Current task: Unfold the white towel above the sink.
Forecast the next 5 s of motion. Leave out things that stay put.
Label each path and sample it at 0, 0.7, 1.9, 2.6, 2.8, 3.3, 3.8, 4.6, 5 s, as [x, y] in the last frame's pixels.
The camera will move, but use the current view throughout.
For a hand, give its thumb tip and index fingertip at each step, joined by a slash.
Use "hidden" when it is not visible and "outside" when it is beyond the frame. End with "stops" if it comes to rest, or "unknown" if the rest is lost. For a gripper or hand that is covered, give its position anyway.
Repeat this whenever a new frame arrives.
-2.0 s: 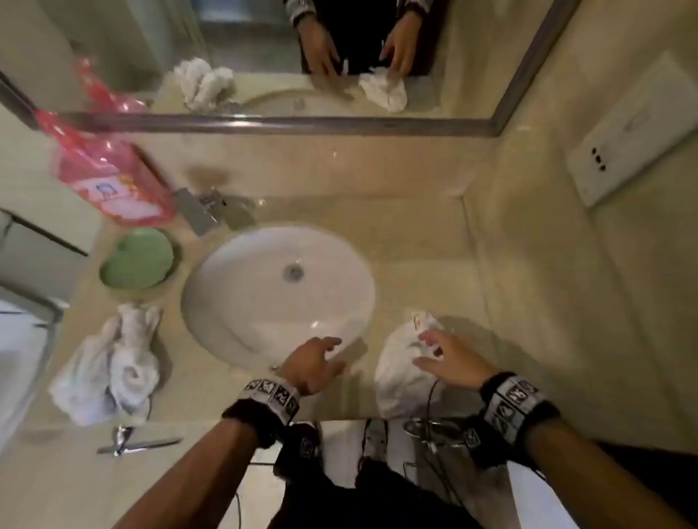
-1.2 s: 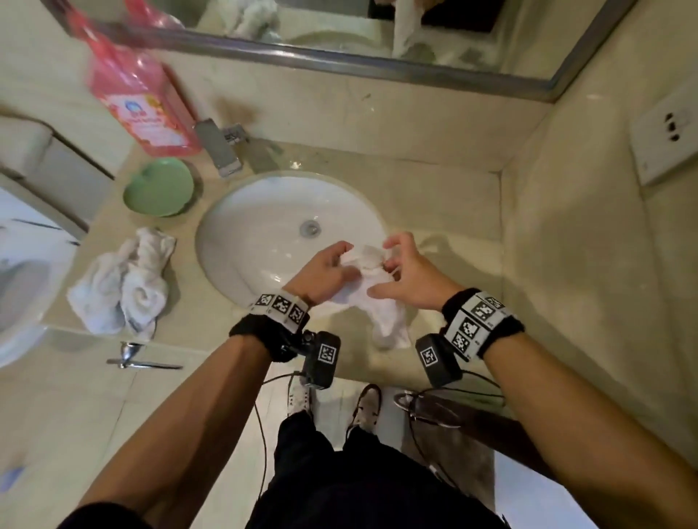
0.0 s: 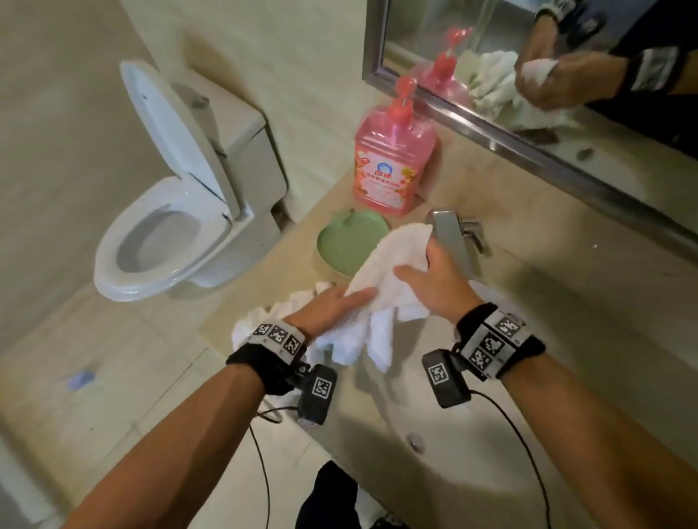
small white towel: [382, 294] [357, 288] [517, 375] [512, 391] [488, 385] [493, 367] [553, 327] [451, 341] [468, 312]
left hand: [373, 284]/[377, 299] [346, 267]/[342, 289] [494, 349]/[487, 306] [521, 271]/[525, 283] [499, 267]/[504, 294] [520, 280]/[498, 289] [533, 169]/[493, 198] [386, 299]/[368, 259] [494, 59]/[468, 178]
right hand: [395, 267]/[399, 246] [363, 247]/[361, 232] [550, 303]/[535, 311] [540, 274]/[507, 293] [513, 268]/[495, 305] [512, 275]/[501, 301] [636, 235]/[584, 239] [477, 301]/[482, 201] [557, 138]/[503, 154]

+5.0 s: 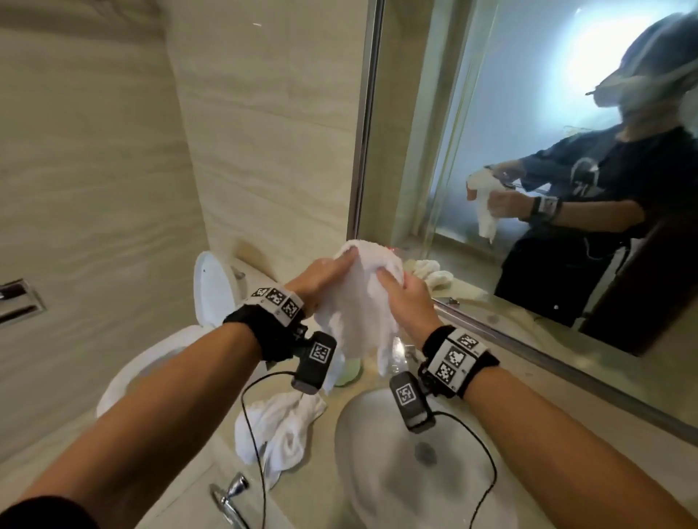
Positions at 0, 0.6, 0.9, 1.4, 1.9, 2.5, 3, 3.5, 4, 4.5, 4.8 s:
small white towel: [360, 303] [365, 323] [368, 334] [367, 318] [353, 333] [349, 324] [356, 310] [345, 333] [362, 351] [355, 345] [355, 360]
left hand: [359, 250]/[364, 278] [368, 257]/[375, 284] [398, 290]/[379, 308] [353, 290]/[347, 299] [360, 286]/[355, 297] [326, 315]/[324, 311] [357, 276]/[366, 308] [330, 360]/[317, 318] [345, 315]/[328, 329] [362, 276]/[368, 297] [360, 291]/[368, 314]
right hand: [378, 266]/[372, 272] [373, 253]/[368, 270] [384, 275]/[379, 290] [393, 298]/[391, 298] [361, 273]/[357, 283] [380, 324]/[380, 316] [362, 281]/[358, 290] [349, 334]/[377, 302] [371, 303]/[372, 316] [363, 268]/[352, 287] [361, 279]/[351, 289]

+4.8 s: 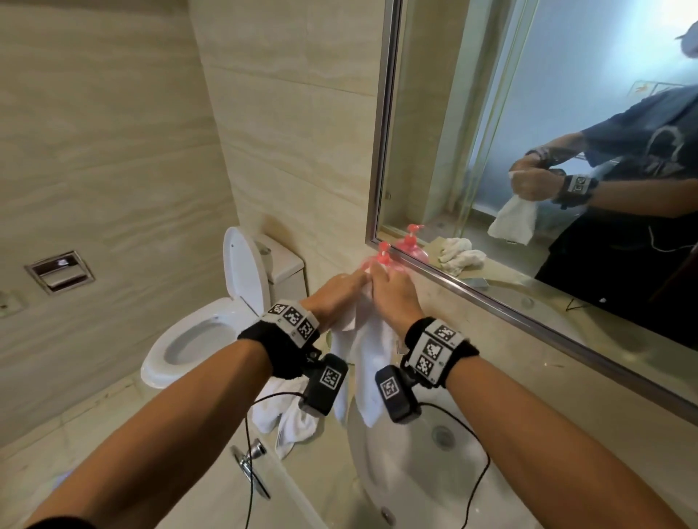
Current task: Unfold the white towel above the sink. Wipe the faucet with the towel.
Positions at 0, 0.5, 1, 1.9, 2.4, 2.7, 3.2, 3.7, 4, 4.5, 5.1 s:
small white towel: [362, 344] [360, 337] [359, 330] [356, 320] [357, 328] [363, 328] [361, 303] [362, 312] [364, 320] [369, 320] [377, 369]
left hand: [369, 271]/[378, 296] [335, 304]/[327, 313] [363, 261]/[373, 285] [362, 261]/[363, 295] [391, 304]/[375, 314] [328, 330]/[324, 326] [361, 263]/[371, 296] [356, 327]/[358, 317] [344, 312]/[336, 319] [368, 293]/[373, 326] [366, 354]/[349, 372]
right hand: [372, 258]/[363, 269] [380, 310]/[398, 319] [370, 259]/[365, 275] [362, 277]/[356, 287] [379, 270]/[374, 283] [368, 343]/[386, 319] [362, 274]/[362, 293] [362, 302]/[376, 298] [392, 333]/[410, 335] [375, 298]/[371, 308] [392, 374]/[392, 362]

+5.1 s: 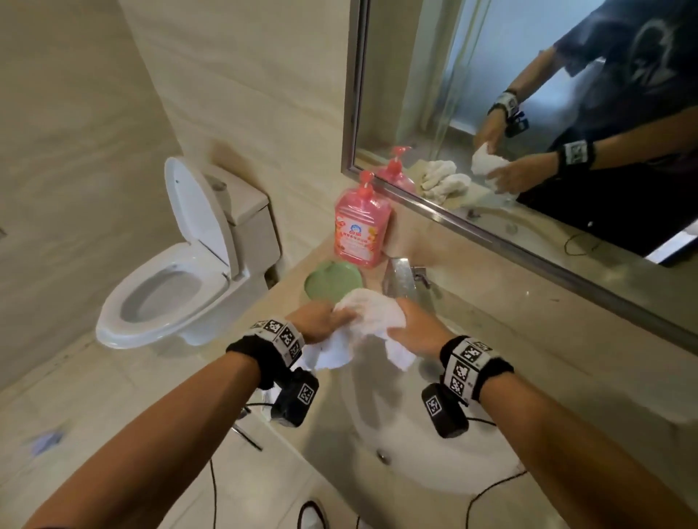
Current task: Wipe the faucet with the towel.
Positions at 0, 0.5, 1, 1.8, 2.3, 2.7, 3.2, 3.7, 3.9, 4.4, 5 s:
small white towel: [369, 324] [404, 333] [408, 323] [387, 324] [413, 333] [401, 326] [409, 334] [411, 332] [397, 331] [406, 336] [407, 337]
left hand: [356, 310]/[337, 330] [392, 324]/[382, 343] [398, 315]/[393, 329] [376, 300]/[373, 315] [408, 313]/[405, 319] [392, 313]/[383, 316] [398, 310]/[399, 318] [391, 314]/[396, 320] [389, 307]/[389, 313] [390, 305]/[392, 317] [395, 306]/[396, 315]
right hand: [386, 328]/[385, 313] [428, 325]/[424, 300] [424, 301]/[420, 286] [394, 310]/[396, 315] [412, 315]/[417, 322] [395, 314]/[389, 313] [407, 309]/[412, 322] [409, 313]/[409, 315] [394, 313]/[391, 309] [399, 314]/[396, 311] [402, 316]/[401, 319]

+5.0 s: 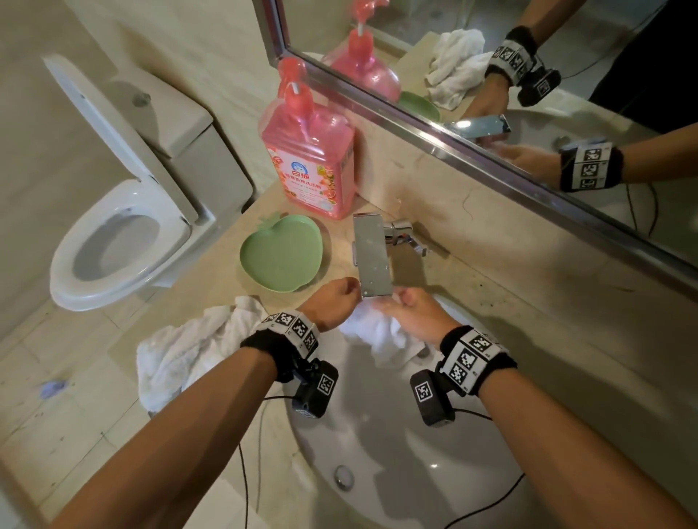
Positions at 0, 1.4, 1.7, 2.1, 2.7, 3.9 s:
left hand: [364, 287]/[368, 295] [358, 291]/[362, 296] [364, 291]/[364, 297] [370, 300]/[368, 306] [374, 300]/[380, 300] [374, 296]/[384, 298]
right hand: [374, 302]/[374, 304] [384, 312]/[391, 301] [362, 311]/[358, 298] [383, 303]/[389, 290] [391, 276]/[388, 293] [380, 313]/[382, 298]

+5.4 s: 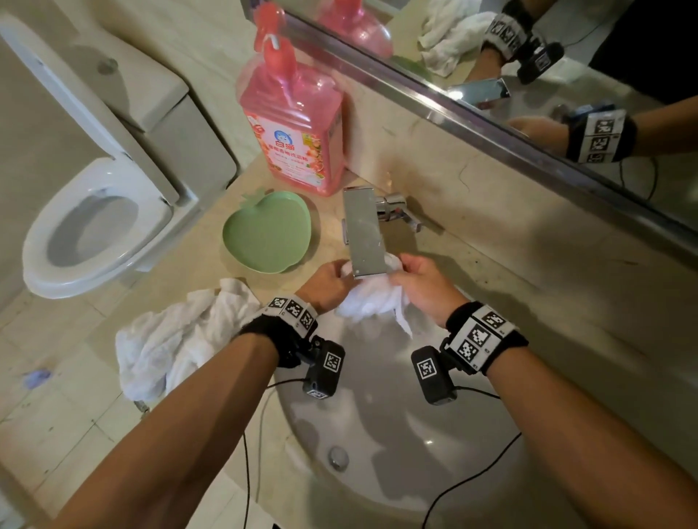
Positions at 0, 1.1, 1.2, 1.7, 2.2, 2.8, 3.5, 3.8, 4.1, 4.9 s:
small white towel: [374, 293] [352, 301] [347, 303] [367, 296] [373, 292] [385, 286] [339, 289] [347, 291] [383, 291] [338, 292]
left hand: [363, 273]/[368, 268] [337, 265]/[334, 278] [338, 263]/[336, 274] [347, 284]/[349, 268] [357, 267]/[363, 263] [351, 281]/[352, 284] [324, 240]/[327, 252] [337, 285]/[326, 260] [362, 275]/[368, 266] [321, 253]/[325, 262]
right hand: [387, 279]/[375, 271] [374, 272]/[366, 265] [368, 284]/[361, 273] [373, 266]/[367, 273] [374, 288]/[387, 278] [388, 249]/[385, 259] [349, 291]/[352, 281] [355, 279]/[353, 275] [378, 259]/[383, 273] [353, 277]/[358, 267]

